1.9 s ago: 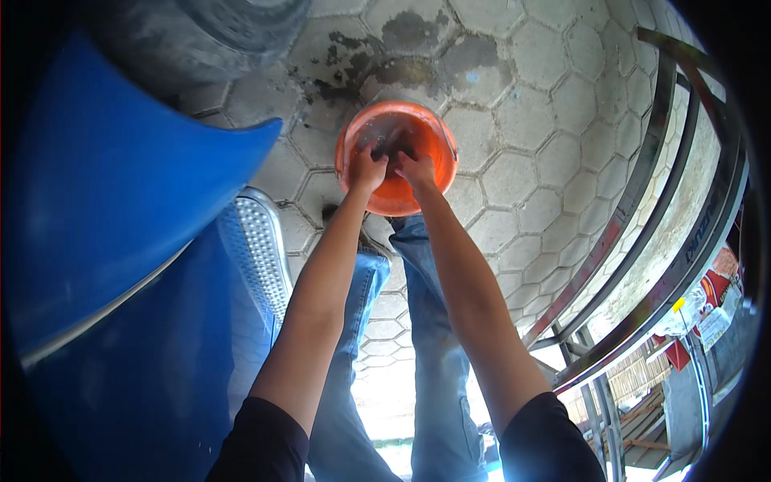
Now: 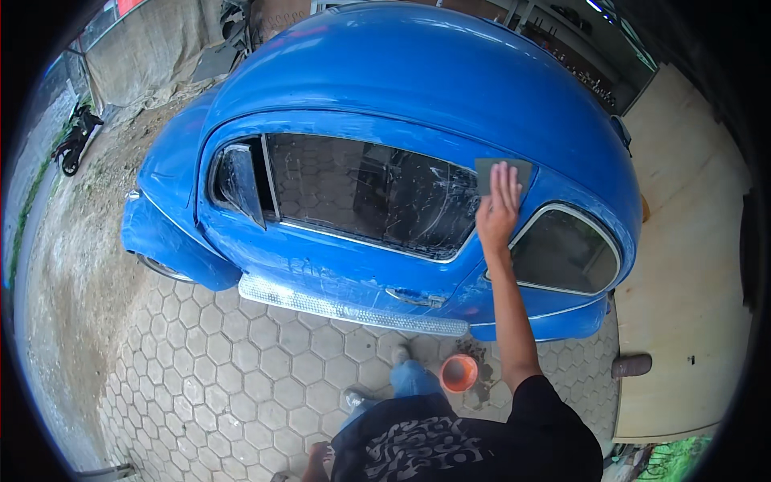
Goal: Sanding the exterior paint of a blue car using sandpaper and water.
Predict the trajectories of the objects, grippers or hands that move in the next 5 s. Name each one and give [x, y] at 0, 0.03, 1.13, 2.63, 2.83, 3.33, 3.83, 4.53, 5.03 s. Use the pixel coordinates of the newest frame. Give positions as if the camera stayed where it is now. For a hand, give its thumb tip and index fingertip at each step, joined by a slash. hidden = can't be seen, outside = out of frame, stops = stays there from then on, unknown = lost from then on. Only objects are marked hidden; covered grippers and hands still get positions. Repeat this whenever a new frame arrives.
gray sandpaper sheet: [502, 176] [489, 170] [400, 147] [280, 132] [237, 140] [290, 130] [392, 149] [482, 177] [509, 164]
left hand: [329, 442]/[331, 444] [326, 440]/[327, 443] [260, 376]/[275, 390] [242, 318]/[248, 323] [233, 341]/[237, 348] [235, 360]/[237, 367] [261, 315]/[264, 321] [267, 301]/[269, 307] [271, 294]/[270, 302]
right hand: [491, 190]/[491, 164] [480, 186]/[479, 158] [389, 162]/[389, 144] [275, 152]/[268, 138] [245, 159]/[239, 148] [295, 156]/[289, 129] [397, 171]/[400, 143] [481, 179]/[504, 181] [498, 152]/[528, 178]

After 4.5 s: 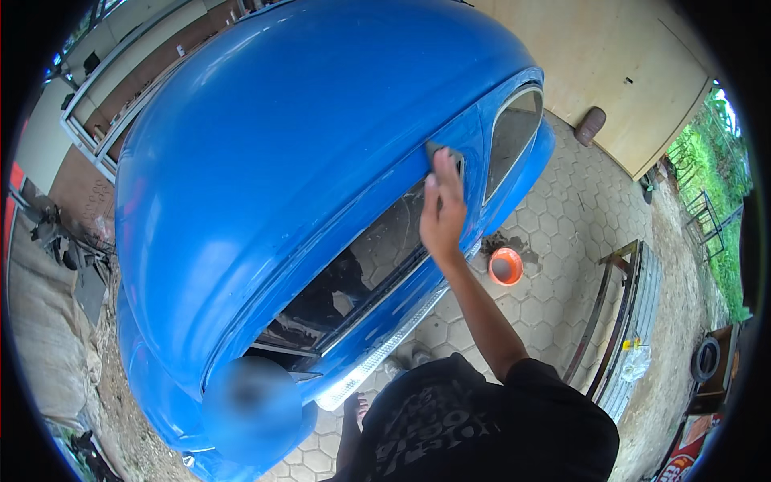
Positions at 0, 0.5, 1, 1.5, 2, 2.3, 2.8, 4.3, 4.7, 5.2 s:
gray sandpaper sheet: [438, 157] [451, 125] [450, 131] [375, 193] [412, 152] [434, 145] [446, 154] [459, 178] [460, 196] [469, 202]
left hand: [358, 392]/[363, 393] [354, 386]/[360, 391] [354, 382]/[360, 388] [349, 379]/[356, 384] [358, 390]/[364, 396] [356, 389]/[363, 395] [382, 374]/[390, 379] [387, 382]/[396, 384] [383, 382]/[393, 383] [398, 363]/[407, 369]
right hand: [445, 160]/[456, 140] [441, 127]/[468, 119] [436, 125]/[472, 122] [342, 213]/[395, 177] [387, 164]/[433, 145] [415, 162]/[450, 144] [443, 187]/[448, 157] [450, 185]/[478, 159] [455, 191]/[475, 167] [466, 203]/[476, 193]

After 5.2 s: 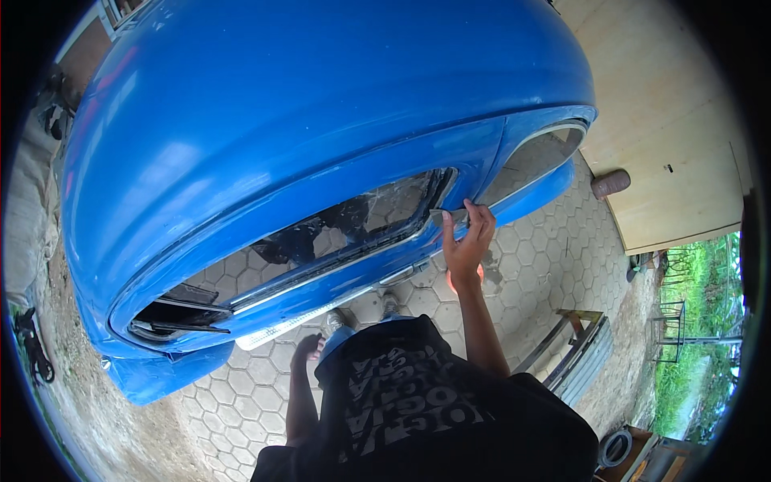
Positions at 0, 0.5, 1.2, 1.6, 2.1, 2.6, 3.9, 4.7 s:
gray sandpaper sheet: [453, 217] [452, 219] [484, 203] [481, 207] [455, 229] [439, 244] [448, 206] [482, 163]
left hand: [320, 334]/[326, 342] [427, 231]/[431, 216] [451, 224]/[457, 193] [449, 233]/[459, 197] [435, 252]/[438, 239] [419, 275]/[424, 244] [327, 364]/[328, 360] [322, 358]/[324, 356]
right hand: [450, 216]/[465, 211] [450, 215]/[467, 213] [472, 185]/[480, 191] [467, 188]/[476, 196] [446, 215]/[454, 223] [431, 235]/[441, 240] [451, 201]/[462, 196] [457, 177]/[490, 151]

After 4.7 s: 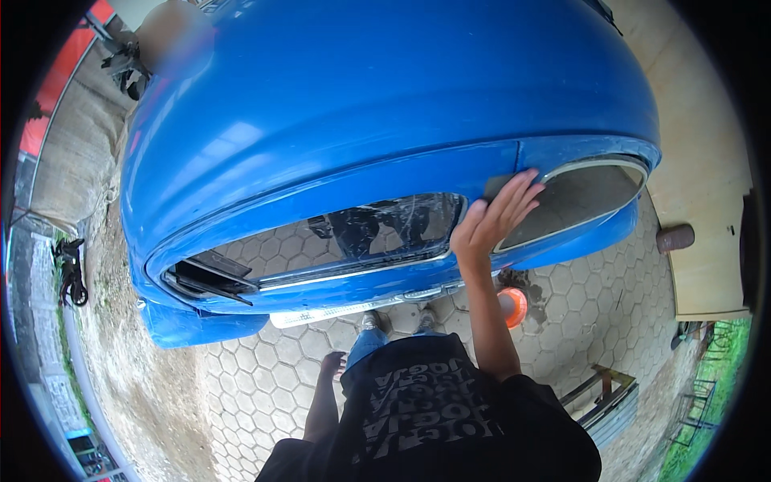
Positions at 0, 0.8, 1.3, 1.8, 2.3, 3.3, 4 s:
gray sandpaper sheet: [502, 189] [383, 182] [248, 225] [251, 218] [410, 177] [343, 187] [517, 164]
left hand: [340, 354]/[344, 353] [331, 354]/[334, 355] [322, 347]/[326, 348] [322, 355]/[325, 356] [318, 355]/[322, 352] [310, 339]/[318, 339] [306, 341]/[309, 345]
right hand: [473, 201]/[515, 177] [339, 202]/[377, 156] [252, 250]/[251, 212] [257, 238]/[248, 207] [344, 197]/[389, 151] [323, 217]/[338, 178] [474, 161]/[527, 163]

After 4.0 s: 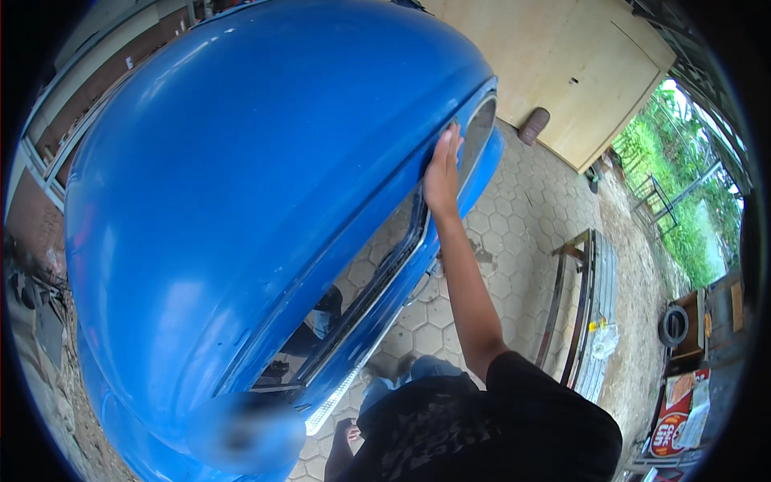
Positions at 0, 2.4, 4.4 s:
gray sandpaper sheet: [451, 133] [278, 304] [271, 328]
left hand: [350, 419]/[354, 421] [406, 427]/[407, 425] [372, 442]/[371, 436]
right hand: [434, 141]/[448, 132] [309, 331]/[290, 283] [292, 343]/[270, 316]

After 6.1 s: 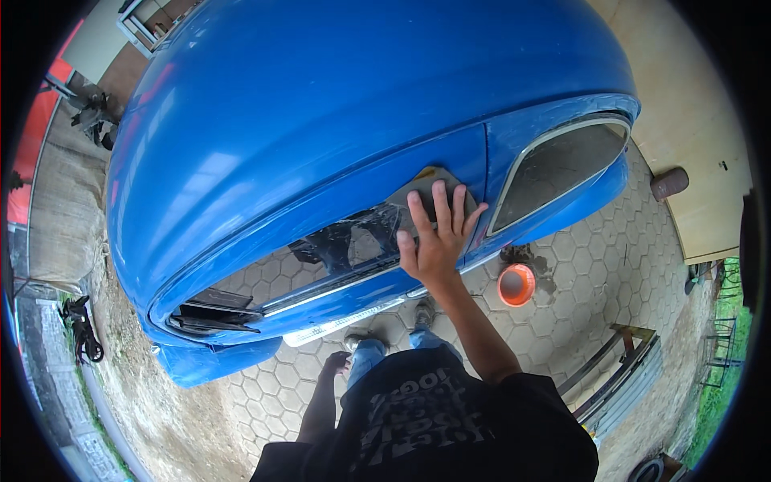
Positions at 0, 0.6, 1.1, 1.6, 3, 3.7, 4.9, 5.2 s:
gray sandpaper sheet: [429, 199] [455, 166] [468, 232] [444, 237] [511, 373] [499, 289] [504, 160] [499, 178]
left hand: [346, 357]/[351, 353] [342, 367]/[348, 364] [343, 354]/[349, 351] [344, 353]/[348, 351] [439, 302]/[433, 303] [454, 321]/[455, 317] [396, 387]/[391, 382] [360, 373]/[363, 371]
right hand: [409, 231]/[407, 193] [426, 203]/[435, 168] [431, 244]/[449, 218] [415, 253]/[423, 233] [508, 378]/[511, 375] [493, 294]/[496, 290] [491, 174]/[486, 140] [468, 194]/[474, 162]

